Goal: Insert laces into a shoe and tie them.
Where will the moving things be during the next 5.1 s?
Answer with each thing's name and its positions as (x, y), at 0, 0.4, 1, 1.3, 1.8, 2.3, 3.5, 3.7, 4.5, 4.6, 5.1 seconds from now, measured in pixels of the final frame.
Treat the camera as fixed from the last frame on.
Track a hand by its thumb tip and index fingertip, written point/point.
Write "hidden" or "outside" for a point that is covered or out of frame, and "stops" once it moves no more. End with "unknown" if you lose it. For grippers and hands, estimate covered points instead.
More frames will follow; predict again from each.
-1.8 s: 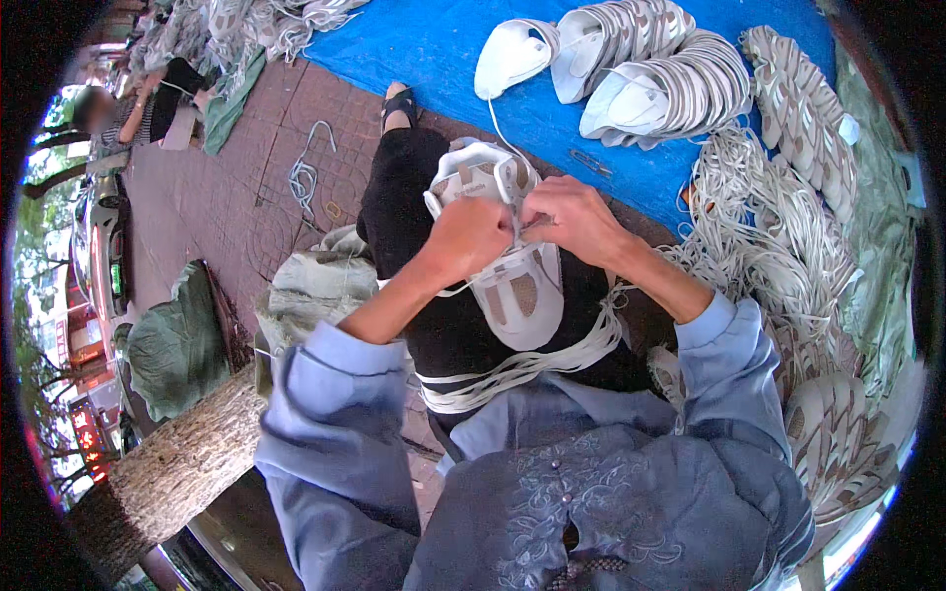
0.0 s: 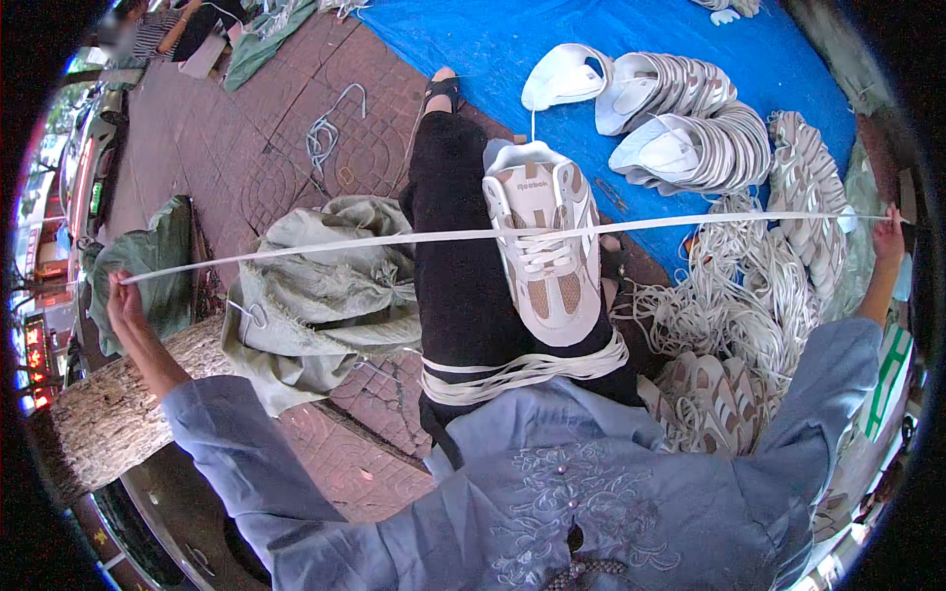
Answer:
white and beige sneaker upper: (544, 244) (544, 244) (552, 253) (552, 254) (550, 252) (546, 249) (540, 254) (541, 254) (540, 250) (562, 244) (562, 236)
white flat shoelace: (541, 239) (559, 231) (536, 245) (535, 245) (541, 247) (552, 247) (549, 253) (551, 254) (547, 248) (562, 234) (566, 212)
left hand: (110, 240)/(116, 234) (233, 200)/(242, 194) (512, 244)/(512, 239) (505, 236)/(503, 234) (514, 244)/(511, 242) (518, 247)/(515, 235) (548, 221)/(548, 224) (559, 230)/(558, 238) (525, 244)/(517, 252) (514, 249)/(514, 257) (544, 195)/(556, 203)
right hand: (883, 227)/(879, 213) (718, 186)/(710, 180) (546, 251)/(543, 249) (546, 247)/(543, 248) (544, 245)/(543, 247) (580, 222)/(570, 223) (579, 231)/(584, 233) (577, 232)/(583, 231) (580, 247)/(585, 237) (587, 245)/(596, 233) (528, 268)/(529, 241)

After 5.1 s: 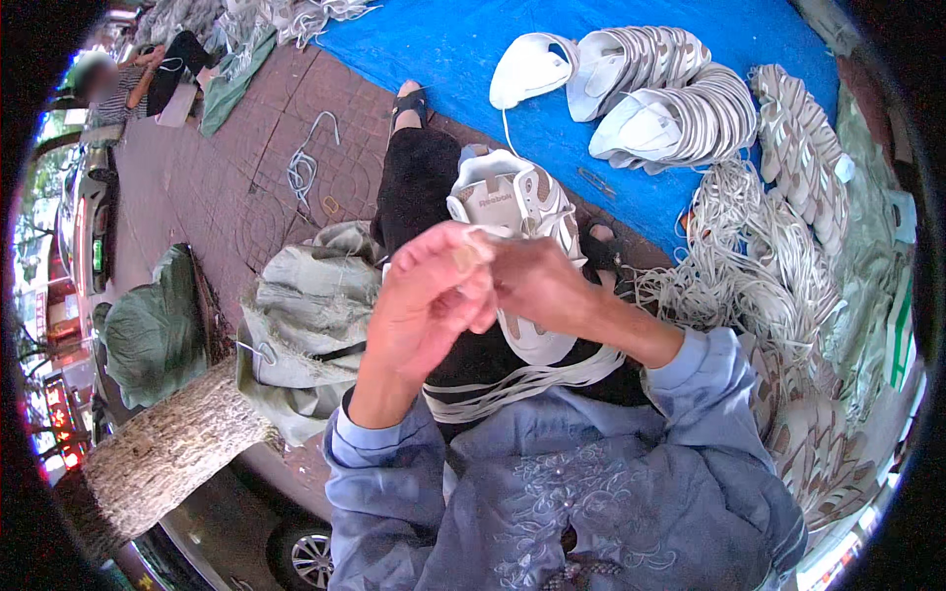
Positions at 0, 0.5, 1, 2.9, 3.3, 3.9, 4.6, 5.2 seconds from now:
white flat shoelace: (503, 239) (512, 239) (515, 237) (515, 248) (433, 364) (491, 293) (511, 248) (469, 245)
left hand: (453, 245)/(473, 247) (198, 273)/(199, 264) (198, 277)/(199, 268) (99, 108)/(135, 45) unknown
right hand: (482, 300)/(477, 271) (767, 74)/(755, 74) (797, 80)/(788, 83) unknown

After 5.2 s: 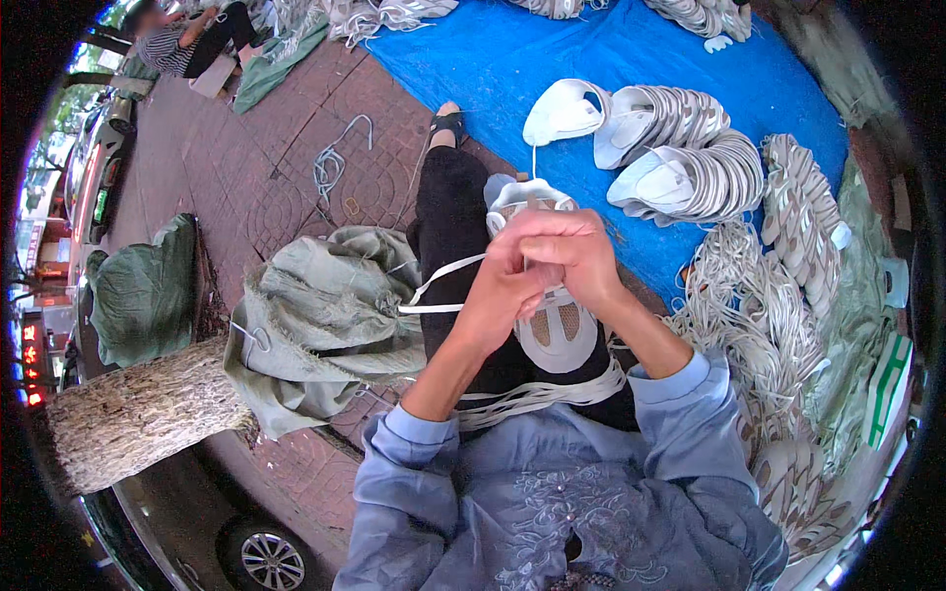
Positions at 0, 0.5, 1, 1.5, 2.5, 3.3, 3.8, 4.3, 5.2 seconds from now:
white flat shoelace: (510, 259) (520, 242) (543, 270) (538, 272) (539, 276) (541, 276) (540, 274) (542, 273) (540, 282)
left hand: (550, 260)/(558, 255) (538, 245)/(552, 254) (499, 255)/(528, 264) (410, 269)/(426, 256) (520, 247)/(524, 234) (523, 247)/(525, 239) (516, 260)/(521, 246) (521, 250)/(523, 242) (511, 257)/(519, 244)
right hand: (528, 239)/(506, 230) (539, 249)/(532, 219) (575, 223)/(566, 205) (563, 257)/(564, 255) (557, 250)/(563, 248) (560, 249)/(563, 248) (556, 251)/(554, 249) (550, 250)/(545, 245) (548, 242)/(541, 239)

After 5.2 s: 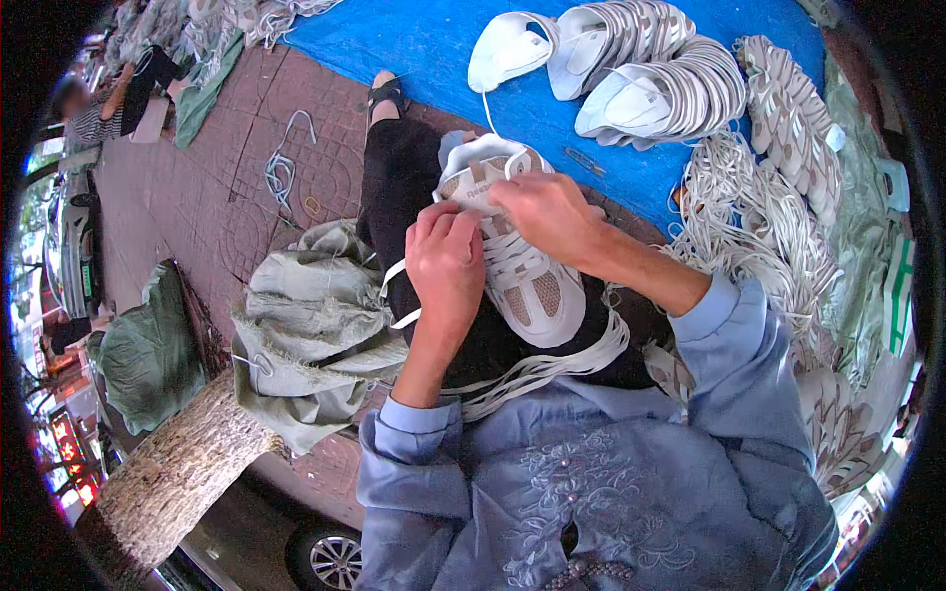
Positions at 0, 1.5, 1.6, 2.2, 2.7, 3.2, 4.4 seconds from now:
white and beige sneaker upper: (516, 245) (502, 251) (500, 253) (500, 258) (509, 244) (514, 242) (542, 231)
white flat shoelace: (510, 251) (509, 253) (506, 254) (514, 257) (515, 249) (447, 287) (474, 253)
left hand: (471, 230)/(476, 215) (476, 234)/(483, 224) (475, 235)/(480, 225) (489, 225)/(497, 213) (487, 251)/(497, 224) (508, 282)/(509, 243) (517, 239)/(511, 220)
right hand: (510, 203)/(500, 202) (508, 221)/(506, 207) (509, 224)/(508, 211) (513, 230)/(509, 222) (511, 207)/(502, 193) (497, 222)/(474, 200) (523, 204)/(494, 182)

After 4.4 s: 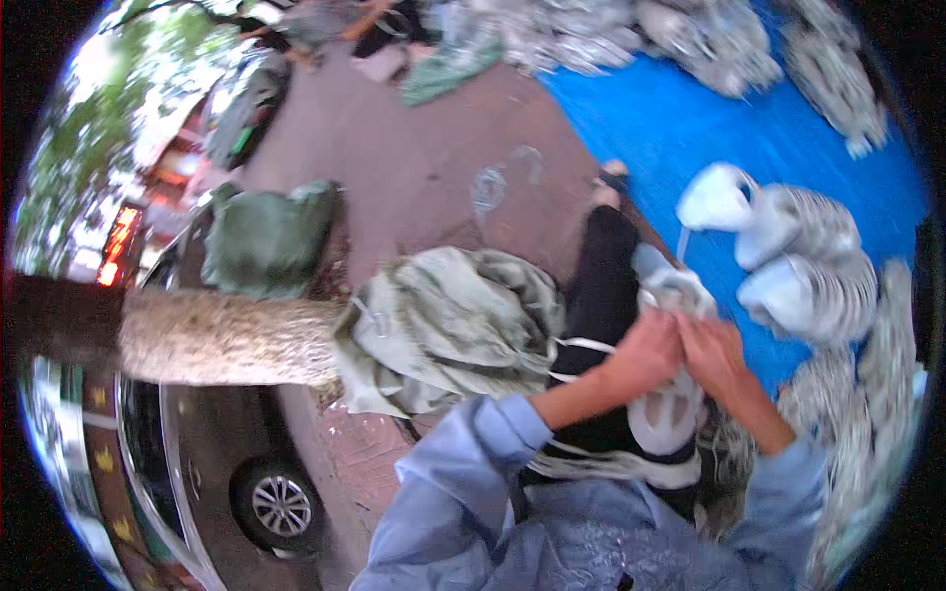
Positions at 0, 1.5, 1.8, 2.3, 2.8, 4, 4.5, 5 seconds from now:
white and beige sneaker upper: (668, 362) (649, 359) stops
white flat shoelace: (628, 352) (660, 363) (666, 360) (661, 360) (664, 345) (675, 341) (678, 341) (668, 346)
left hand: (662, 358)/(666, 342) (646, 343)/(648, 336) (645, 337)/(646, 330) (639, 336)/(643, 329) (596, 310)/(601, 306) (358, 279)/(359, 276) (371, 254)/(368, 256) (560, 309)/(586, 293)
right hand: (682, 334)/(672, 307) (681, 353)/(676, 344) (712, 325)/(706, 319) (679, 344)/(683, 337) (720, 306)/(723, 302) unknown

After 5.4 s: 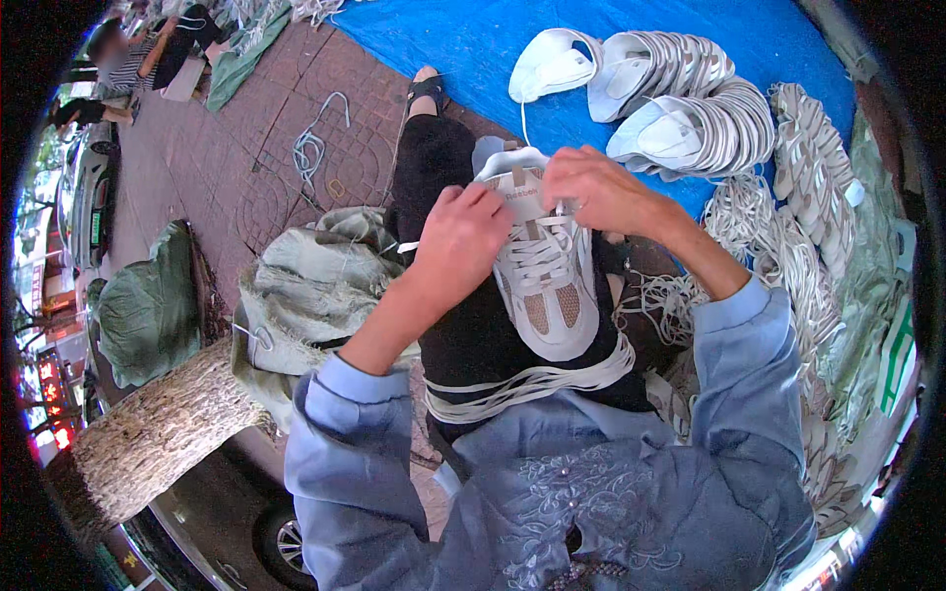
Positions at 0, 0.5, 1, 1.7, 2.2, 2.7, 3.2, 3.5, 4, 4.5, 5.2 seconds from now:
white flat shoelace: (537, 251) (536, 246) (535, 247) (541, 252) (535, 260) (528, 260) (530, 245) (530, 246) (528, 245) (534, 241) (522, 268)
left hand: (497, 236)/(498, 228) (418, 220)/(416, 219) (429, 219)/(431, 213) (496, 230)/(503, 220) (489, 254)/(488, 247) (500, 233)/(497, 230) (427, 238)/(422, 231) (438, 223)/(440, 214) (159, 262)/(164, 255) (226, 242)/(238, 232) (483, 259)/(480, 258)
right hand: (577, 208)/(556, 209) (579, 227)/(564, 214) (555, 232)/(551, 221) (570, 232)/(554, 220) (566, 221)/(570, 214) (557, 240)/(566, 225) (661, 156)/(665, 150) (713, 137)/(698, 120) (863, 159)/(859, 145) (679, 135)/(663, 131) (522, 264)/(518, 260)

